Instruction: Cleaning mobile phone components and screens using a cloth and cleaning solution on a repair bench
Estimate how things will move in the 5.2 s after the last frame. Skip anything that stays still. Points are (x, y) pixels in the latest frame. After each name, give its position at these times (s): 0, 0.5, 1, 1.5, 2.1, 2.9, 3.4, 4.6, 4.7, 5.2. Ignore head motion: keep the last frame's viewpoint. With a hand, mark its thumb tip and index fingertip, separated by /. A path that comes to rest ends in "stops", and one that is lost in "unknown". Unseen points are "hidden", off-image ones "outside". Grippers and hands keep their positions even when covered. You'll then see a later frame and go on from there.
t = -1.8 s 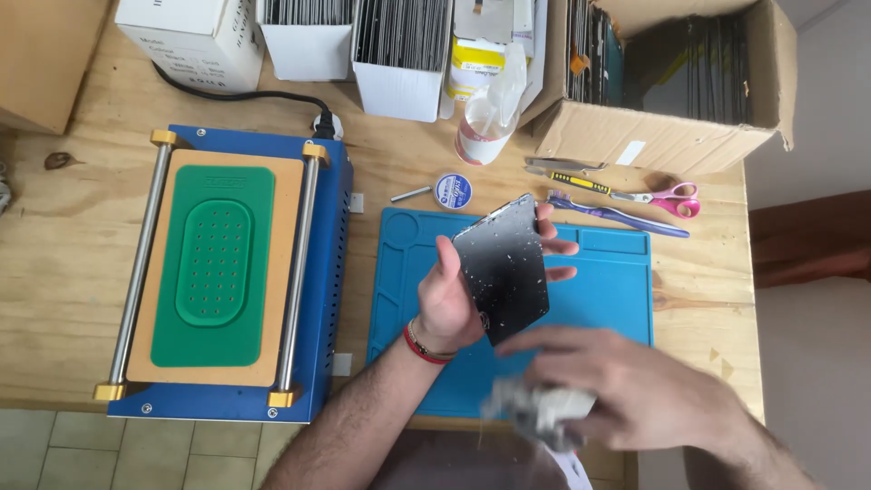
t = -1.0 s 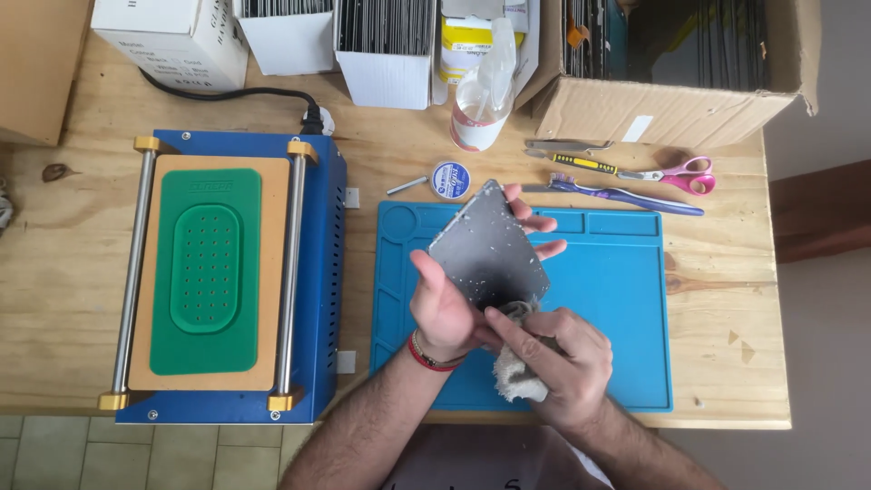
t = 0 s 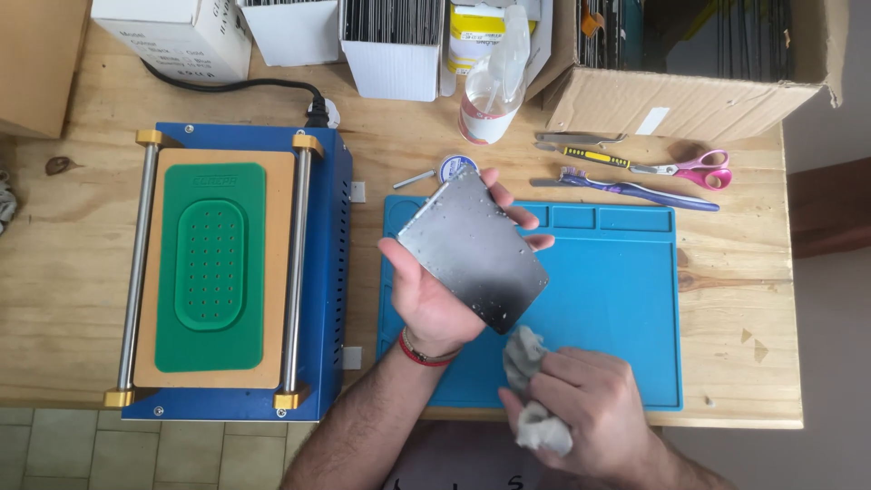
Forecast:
black phone screen: (472, 250) (491, 262) (518, 289) (492, 257) (517, 265) (515, 256) (522, 261) (526, 258) (521, 256) (521, 252)
stained grey cloth: (532, 388) (588, 401) (530, 261) (609, 218) (664, 215) (662, 193) stops
purple toothbrush: (638, 192) (638, 192) (638, 192) (638, 192) (783, 123) (581, 219) (599, 212) (566, 244) (633, 177) (616, 183)
left hand: (383, 247)/(496, 176) (414, 255)/(536, 193) (467, 236)/(548, 206) (413, 226)/(522, 177) (455, 220)/(552, 189) (443, 222)/(530, 181) (455, 227)/(540, 195) (454, 226)/(541, 184) (452, 230)/(535, 183) (456, 237)/(534, 183)
right hand: (500, 391)/(530, 389) (593, 399)/(563, 378) (545, 284)/(548, 258) (633, 191)/(630, 169) (757, 173)/(749, 164) (596, 227)/(597, 217) (606, 216)/(609, 208) (578, 224)/(583, 224) (613, 208)/(618, 209) (603, 210)/(604, 213)

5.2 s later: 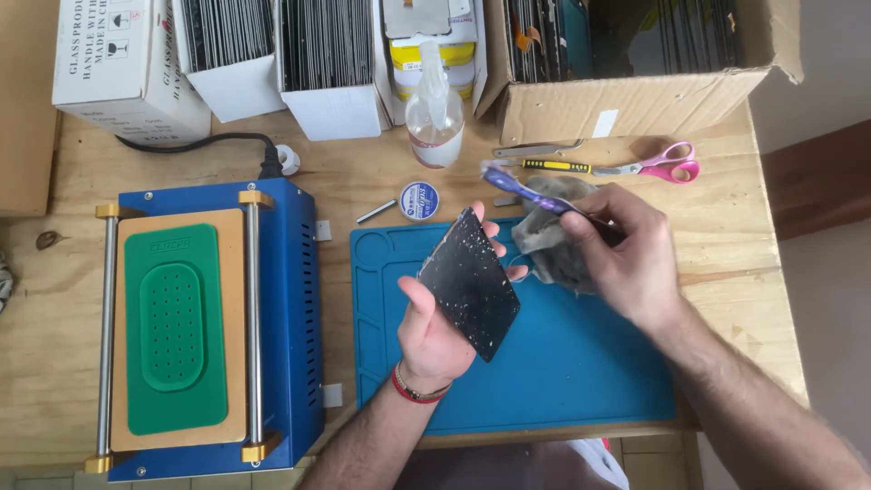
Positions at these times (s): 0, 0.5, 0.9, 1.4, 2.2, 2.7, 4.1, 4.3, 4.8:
black phone screen: (470, 283) (466, 283) (464, 289) (476, 301) (494, 303) (494, 314) (504, 298) (502, 305) (471, 295)
stained grey cloth: (558, 238) (558, 238) (558, 238) (558, 238) (558, 238) (578, 238) (584, 223) (584, 223) (565, 231)
purple toothbrush: (555, 204) (571, 189) (534, 228) (574, 237) (581, 264) (588, 197) stops
left hand: (399, 277)/(479, 211) (392, 276)/(473, 210) (388, 255)/(474, 206) (425, 251)/(512, 240) (455, 254)/(532, 241) (427, 244)/(525, 242) (453, 292)/(530, 232) (443, 312)/(485, 262) (365, 272)/(466, 222)
right hand: (553, 229)/(557, 231) (572, 218)/(577, 219) (552, 220)/(559, 215) (596, 242)/(589, 226) (609, 263)/(603, 256) (588, 233)/(579, 190) (516, 269)/(534, 275) (531, 256)/(534, 291) (573, 218)/(593, 233)

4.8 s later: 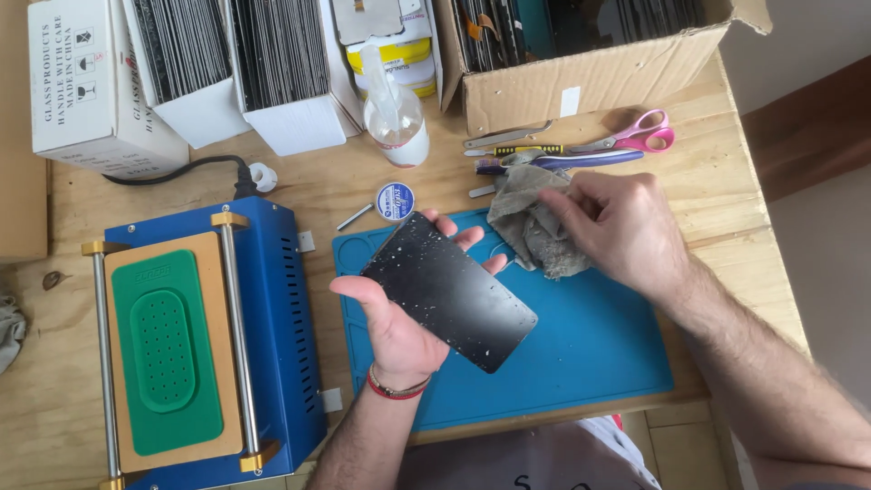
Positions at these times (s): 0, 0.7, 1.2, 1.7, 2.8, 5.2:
black phone screen: (448, 291) (465, 346) (460, 358) (474, 360) (492, 325) (492, 325)
stained grey cloth: (538, 218) (666, 197) (649, 137) (521, 10) stops
frayed light grey cloth: (11, 331) (11, 331) (11, 331) (11, 331) (11, 331) outside
left hand: (338, 281)/(434, 221) (433, 321)/(426, 290) (440, 376)/(424, 308) (465, 382)/(450, 331) (480, 451)/(515, 398) outside
right hand: (546, 204)/(568, 216) (697, 144)/(740, 113) (635, 174)/(620, 125) (478, 271)/(459, 211) (453, 296)/(457, 269) unknown

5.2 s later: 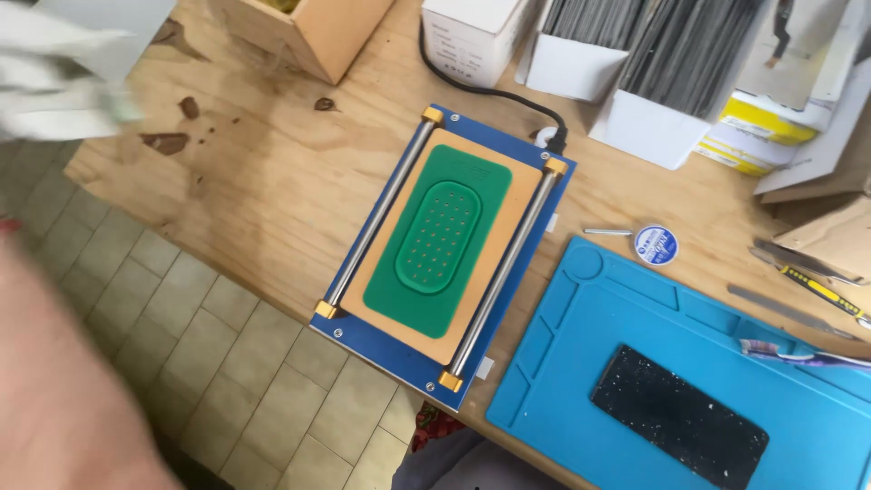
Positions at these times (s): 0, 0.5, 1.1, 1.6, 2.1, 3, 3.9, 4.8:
frayed light grey cloth: (61, 79) (327, 289) outside outside outside (607, 430) (598, 429) (596, 427)
clear spray bottle: hidden hidden outside (846, 471) outside outside outside outside

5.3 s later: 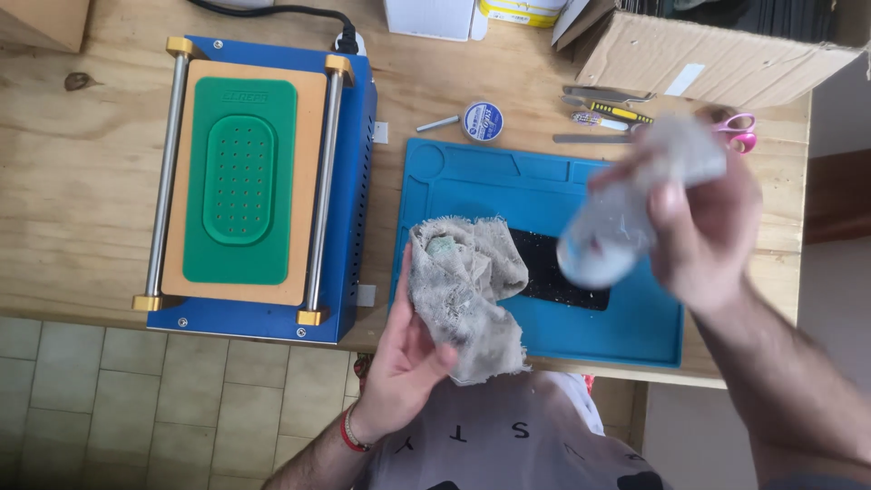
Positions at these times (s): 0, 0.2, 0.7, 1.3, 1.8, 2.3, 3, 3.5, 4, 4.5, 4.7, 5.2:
frayed light grey cloth: (464, 293) (458, 288) (476, 292) (697, 403) (617, 323) (616, 310) (610, 267) (790, 394) (688, 384) (605, 315) (605, 306) (601, 291)
clear spray bottle: (626, 211) (530, 39) (523, 60) stops
left hand: (456, 348)/(410, 247) (478, 340)/(398, 244) (520, 399)/(435, 275) (648, 463)/(667, 445) (568, 291)/(580, 213) (567, 287)/(568, 213) (566, 288)/(567, 218) (571, 295)/(567, 212) (577, 299)/(579, 227) (569, 293)/(576, 229) stops
right hand: (663, 192)/(620, 177) outside (551, 409)/(541, 344) (698, 380)/(726, 397) (615, 329)/(607, 314) (560, 357)/(591, 313) (576, 297)/(602, 267) (836, 404)/(800, 382) (695, 398)/(702, 376) (607, 352)/(587, 316) (563, 353)/(588, 311) (553, 341)/(586, 296)

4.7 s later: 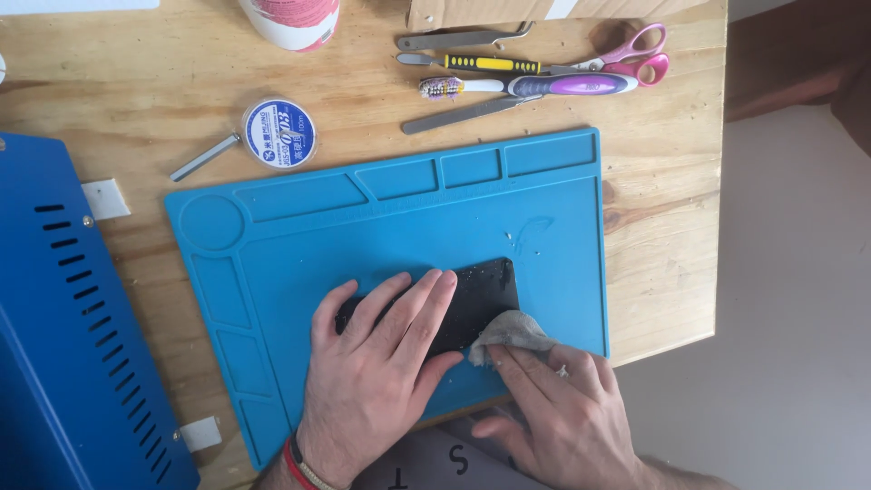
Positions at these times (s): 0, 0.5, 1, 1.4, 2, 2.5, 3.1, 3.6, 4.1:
frayed light grey cloth: (512, 338) (504, 316) (497, 274) (583, 313) (563, 362) (496, 343) (491, 324) (556, 294) (577, 366)
left hand: (461, 344)/(449, 275) (459, 340)/(443, 271) (459, 341)/(444, 270) (464, 348)/(443, 268) (464, 356)/(441, 277) (455, 356)/(442, 275) (461, 348)/(434, 265) (461, 357)/(435, 269) (463, 373)/(435, 288)
right hand: (472, 422)/(494, 345) (458, 406)/(489, 325) (495, 315)/(479, 277) (597, 300)/(605, 267) (580, 364)/(568, 358) (480, 388)/(483, 353) (463, 395)/(508, 322) (577, 273)/(593, 239) (604, 372)/(622, 357)

